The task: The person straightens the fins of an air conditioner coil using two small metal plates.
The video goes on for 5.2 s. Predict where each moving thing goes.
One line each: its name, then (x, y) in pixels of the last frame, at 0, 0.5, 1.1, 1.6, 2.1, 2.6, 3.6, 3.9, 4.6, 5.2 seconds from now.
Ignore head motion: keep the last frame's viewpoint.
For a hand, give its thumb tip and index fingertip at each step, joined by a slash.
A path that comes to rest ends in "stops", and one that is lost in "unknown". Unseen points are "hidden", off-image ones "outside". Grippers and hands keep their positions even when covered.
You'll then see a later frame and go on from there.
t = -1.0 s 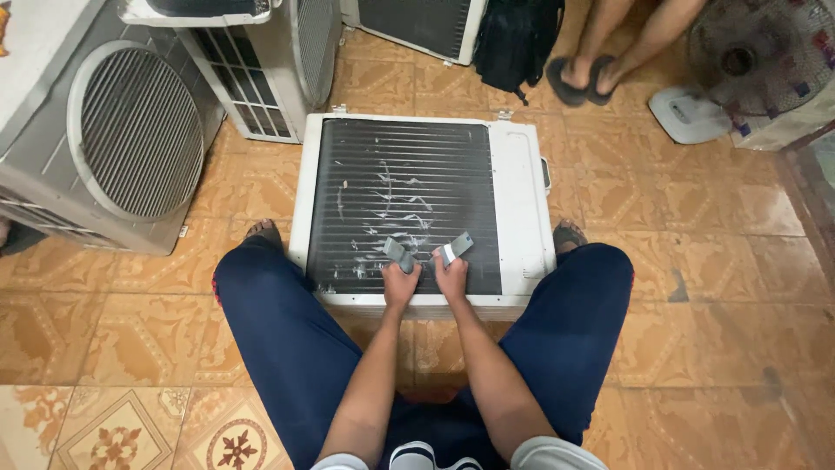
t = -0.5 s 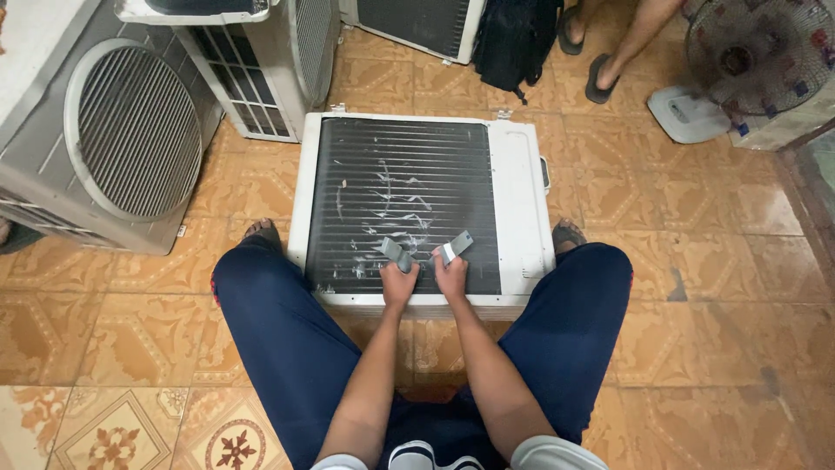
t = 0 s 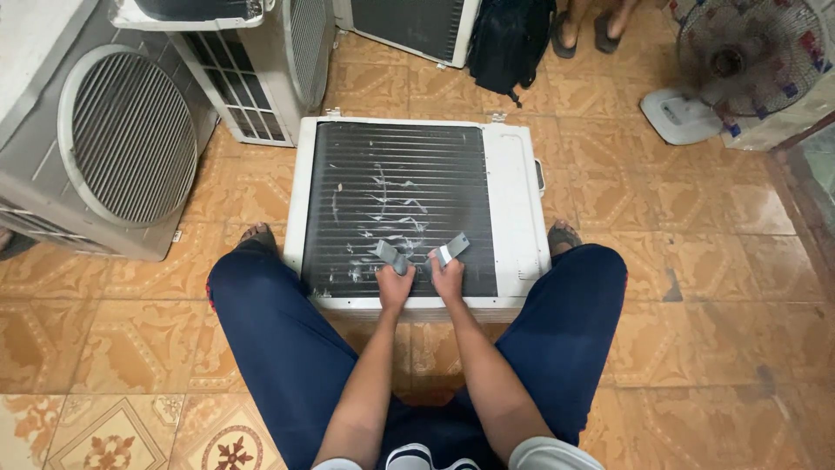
small gray bent metal plate: (390, 255) (392, 254) (390, 255) (389, 250) (382, 249) stops
left hand: (412, 265)/(404, 275) (414, 264)/(405, 275) (413, 265)/(403, 275) (415, 258)/(406, 273) (408, 253)/(405, 270) stops
right hand: (430, 253)/(435, 271) (429, 249)/(432, 269) (429, 249)/(435, 273) (427, 247)/(429, 271) (429, 243)/(432, 269) (425, 235)/(422, 255) (422, 240)/(424, 266) stops

